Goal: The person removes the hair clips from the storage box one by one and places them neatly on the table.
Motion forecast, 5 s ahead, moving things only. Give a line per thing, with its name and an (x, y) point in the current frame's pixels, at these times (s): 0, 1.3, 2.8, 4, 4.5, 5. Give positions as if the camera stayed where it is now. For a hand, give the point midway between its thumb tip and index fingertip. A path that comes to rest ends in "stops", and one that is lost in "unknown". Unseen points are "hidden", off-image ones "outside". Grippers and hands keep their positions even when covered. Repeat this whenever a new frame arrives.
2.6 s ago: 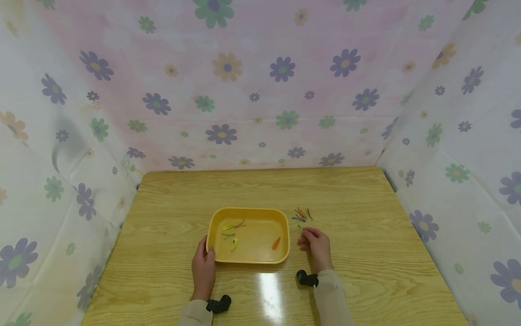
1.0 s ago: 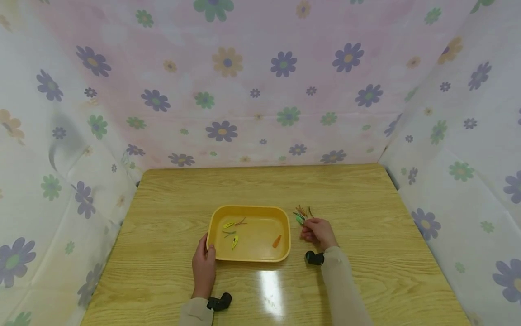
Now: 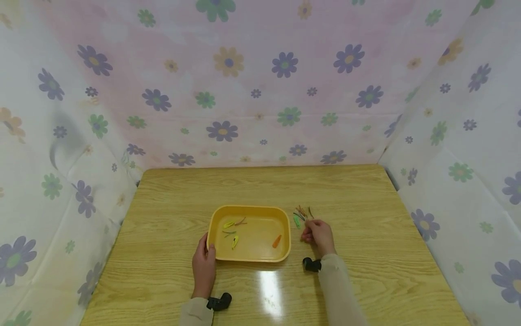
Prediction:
right hand: (311, 223) (303, 222) (276, 232) (272, 247) (273, 242) (275, 234)

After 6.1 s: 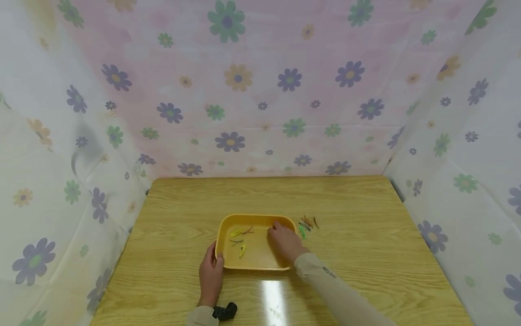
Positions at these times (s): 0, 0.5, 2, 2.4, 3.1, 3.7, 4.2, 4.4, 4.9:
orange hair clip: hidden (267, 235) (278, 233) (285, 234) (297, 235) (309, 238) (312, 238) (314, 238) (314, 234)
right hand: (277, 237) (270, 238) (281, 234) (288, 235) (302, 234) (313, 236) (317, 237) (320, 236) (321, 233)

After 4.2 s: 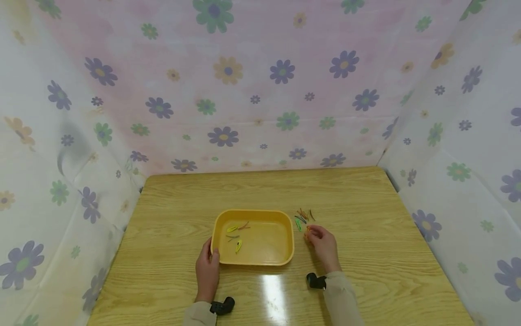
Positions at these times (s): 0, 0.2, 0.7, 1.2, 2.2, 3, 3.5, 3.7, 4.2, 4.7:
right hand: (313, 231) (315, 230) (317, 226) (316, 225) (316, 226) (315, 226) (317, 224) (314, 225) (309, 221) (300, 221)

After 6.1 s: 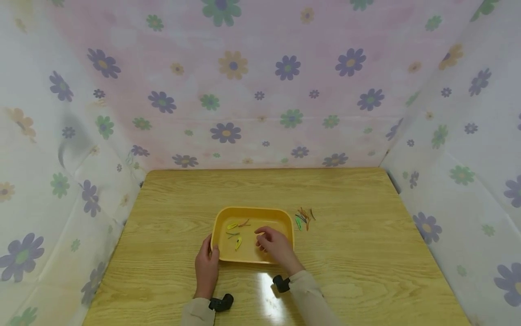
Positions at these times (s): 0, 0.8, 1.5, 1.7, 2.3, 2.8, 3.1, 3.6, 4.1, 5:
right hand: (261, 236) (249, 239) (243, 243) (242, 243) (242, 245) (246, 250) (250, 251) (251, 253) (247, 247) (247, 240)

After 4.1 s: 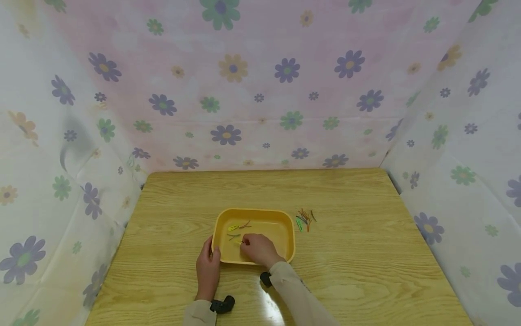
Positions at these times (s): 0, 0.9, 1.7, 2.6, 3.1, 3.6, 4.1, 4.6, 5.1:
yellow hair clip: (238, 242) (239, 236) (245, 231) (260, 224) (268, 220) (275, 219) (282, 218) (291, 217) (296, 219)
right hand: (248, 249) (248, 241) (252, 236) (266, 228) (273, 226) (279, 224) (286, 222) (294, 221) (300, 222)

